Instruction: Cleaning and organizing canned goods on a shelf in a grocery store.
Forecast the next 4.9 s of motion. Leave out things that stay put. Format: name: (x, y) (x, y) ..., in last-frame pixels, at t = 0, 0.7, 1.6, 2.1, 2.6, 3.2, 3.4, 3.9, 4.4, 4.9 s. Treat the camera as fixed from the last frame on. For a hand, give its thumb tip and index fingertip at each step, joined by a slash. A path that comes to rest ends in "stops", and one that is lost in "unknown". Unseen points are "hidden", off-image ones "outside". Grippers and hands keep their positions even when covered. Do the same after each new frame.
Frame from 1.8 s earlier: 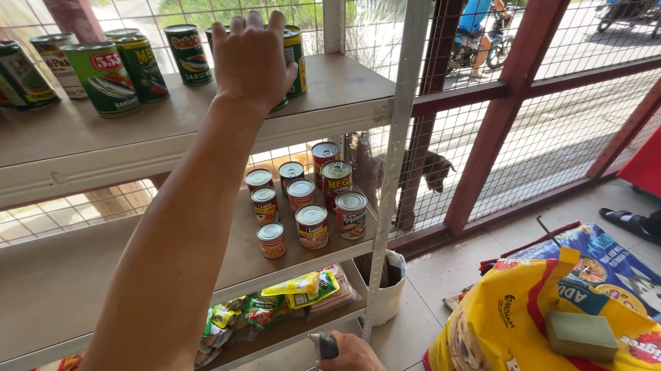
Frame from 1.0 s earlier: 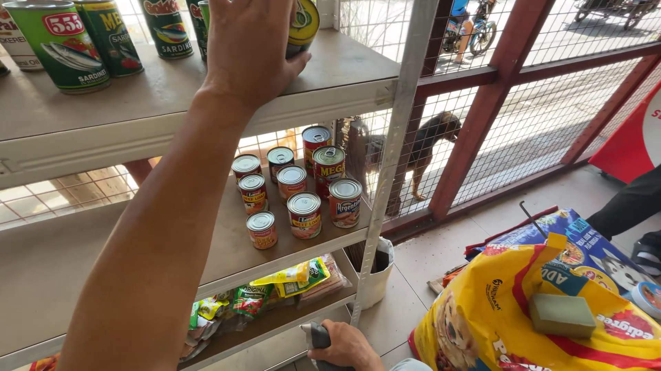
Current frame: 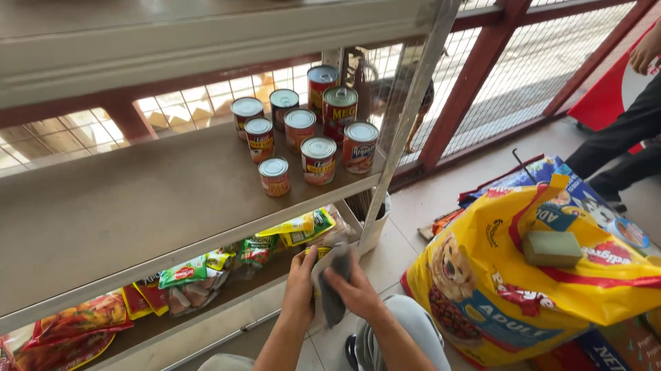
green and yellow sardine can: (319, 264) (326, 282) (327, 275) (324, 273) (319, 281) (318, 285) (318, 284) (320, 284) (319, 287) (324, 283)
gray and white cloth: (334, 283) (343, 286) (341, 292) (341, 291) (338, 295) (339, 296) (337, 301) (339, 300) (341, 296) (345, 293)
left hand: (309, 253)/(317, 251) (323, 252)/(337, 259) (323, 254)/(342, 265) (320, 255)/(336, 262) (316, 258)/(335, 269) (312, 261)/(332, 276) (311, 261)/(330, 275) (311, 262)/(330, 280) (311, 261)/(330, 279) (316, 260)/(338, 273)
right hand: (332, 274)/(333, 249) (328, 277)/(338, 250) (324, 281)/(337, 255) (327, 282)/(337, 254) (324, 275)/(332, 264) (326, 277)/(331, 266) (319, 300)/(327, 265) (325, 284)/(330, 271) (328, 276)/(333, 268) (330, 281)/(336, 262)

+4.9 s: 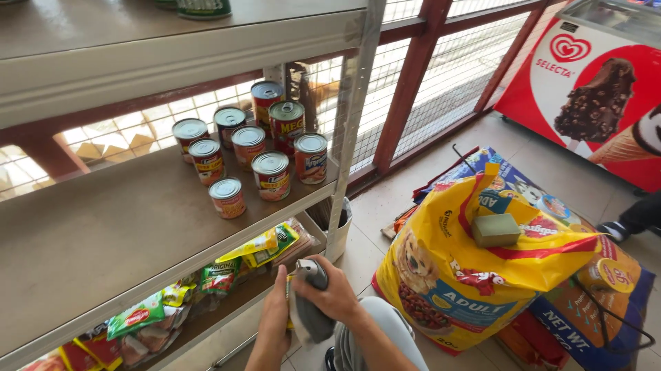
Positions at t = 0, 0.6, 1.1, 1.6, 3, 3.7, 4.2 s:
green and yellow sardine can: (290, 294) (302, 289) (302, 298) (303, 297) outside (471, 363) (447, 351)
gray and white cloth: (311, 299) (317, 301) (321, 295) (324, 290) outside (507, 363) (478, 353)
left hand: (279, 271)/(303, 281) (291, 266)/(313, 276) (290, 262)/(317, 286) (286, 262)/(308, 279) (490, 336)/(495, 358) (478, 319)/(482, 335) (454, 300)/(470, 325)
right hand: (295, 290)/(299, 270) (300, 313)/(308, 263) (302, 295)/(310, 266) (308, 266)/(319, 262) outside/(510, 338) (477, 368)/(498, 320) outside/(480, 313)

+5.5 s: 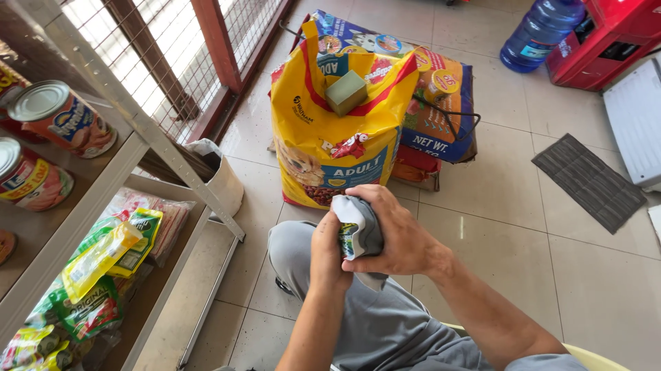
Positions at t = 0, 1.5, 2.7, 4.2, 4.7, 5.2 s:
green and yellow sardine can: (348, 237) (344, 248) hidden hidden hidden (327, 249)
gray and white cloth: (362, 229) (354, 224) (324, 238) (314, 234) (315, 234) (321, 219)
left hand: (334, 202)/(351, 212) (322, 200)/(344, 219) (311, 205)/(334, 211) (294, 203)/(320, 204) (294, 201)/(314, 200) (293, 201)/(318, 205)
right hand: (341, 265)/(348, 192) (340, 224)/(338, 197) (308, 270)/(308, 200) (300, 263)/(302, 195) (299, 262)/(302, 195) (308, 229)/(306, 193)

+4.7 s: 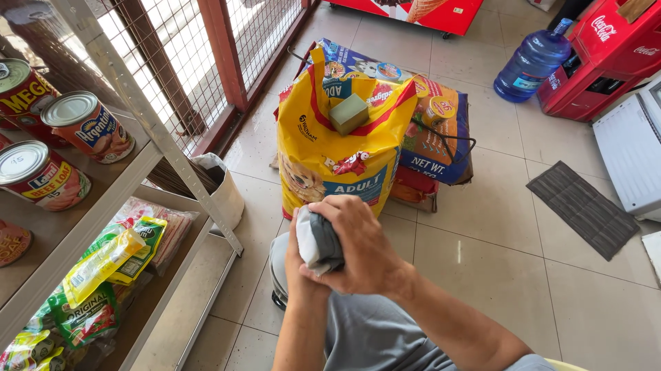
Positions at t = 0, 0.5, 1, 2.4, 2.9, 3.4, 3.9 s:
green and yellow sardine can: hidden (328, 258) (334, 252) (363, 259) (323, 267) (318, 267) hidden
gray and white cloth: (318, 240) (324, 227) (336, 220) (366, 225) (320, 238) (314, 238) (293, 252)
left hand: (298, 211)/(316, 210) (297, 211)/(321, 215) (305, 208)/(330, 215) (336, 215)/(362, 221) (297, 226)/(318, 233) (284, 225)/(310, 231) (283, 219)/(308, 223)
right hand: (302, 268)/(307, 203) (311, 236)/(311, 202) (328, 221)/(324, 203) (352, 233)/(351, 203) (299, 248)/(300, 214) (294, 251)/(296, 211) (280, 280)/(274, 215)

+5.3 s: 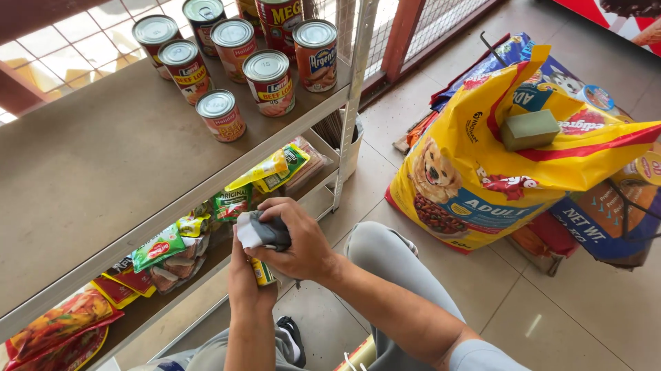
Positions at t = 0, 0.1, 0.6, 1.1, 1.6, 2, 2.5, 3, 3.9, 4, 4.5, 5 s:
green and yellow sardine can: (260, 264) (264, 272) (369, 260) (499, 273) (504, 274) (532, 285) (517, 266) (500, 258) (524, 267) (508, 276) hidden hidden
gray and white cloth: (262, 232) (263, 237) (393, 245) (540, 268) (545, 270) (569, 281) (577, 267) (556, 255) (578, 256) (564, 252) (553, 243) (538, 238)
left hand: (236, 232)/(256, 220) (240, 231)/(261, 219) (356, 214)/(387, 220) (509, 223)/(522, 242) (521, 219)/(534, 244) (543, 226)/(556, 253) (543, 240)/(541, 245) (505, 222)/(518, 231) (527, 230)/(546, 245) (521, 228)/(541, 240) (512, 231)/(528, 237) (484, 220)/(504, 224)
right hand: (251, 255)/(263, 218) (254, 267)/(257, 223) (382, 261)/(383, 211) (516, 267)/(536, 228) (510, 295)/(547, 228) (526, 302)/(569, 237) (546, 268)/(576, 225) (540, 245)/(559, 219) (556, 253)/(589, 225) (534, 262)/(580, 220) (514, 264)/(566, 208) (501, 255)/(553, 201)

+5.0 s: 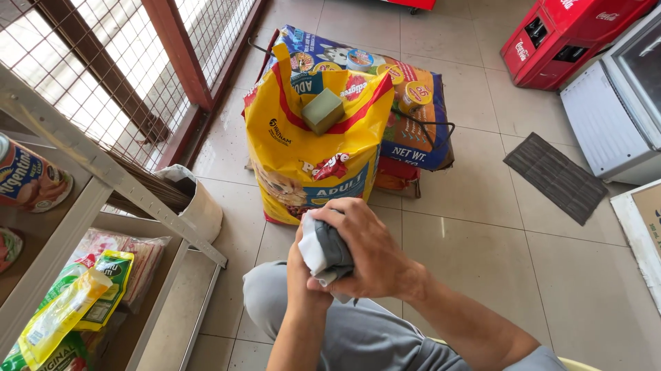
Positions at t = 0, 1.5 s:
right hand: (309, 282)/(314, 213) (312, 273)/(311, 229)

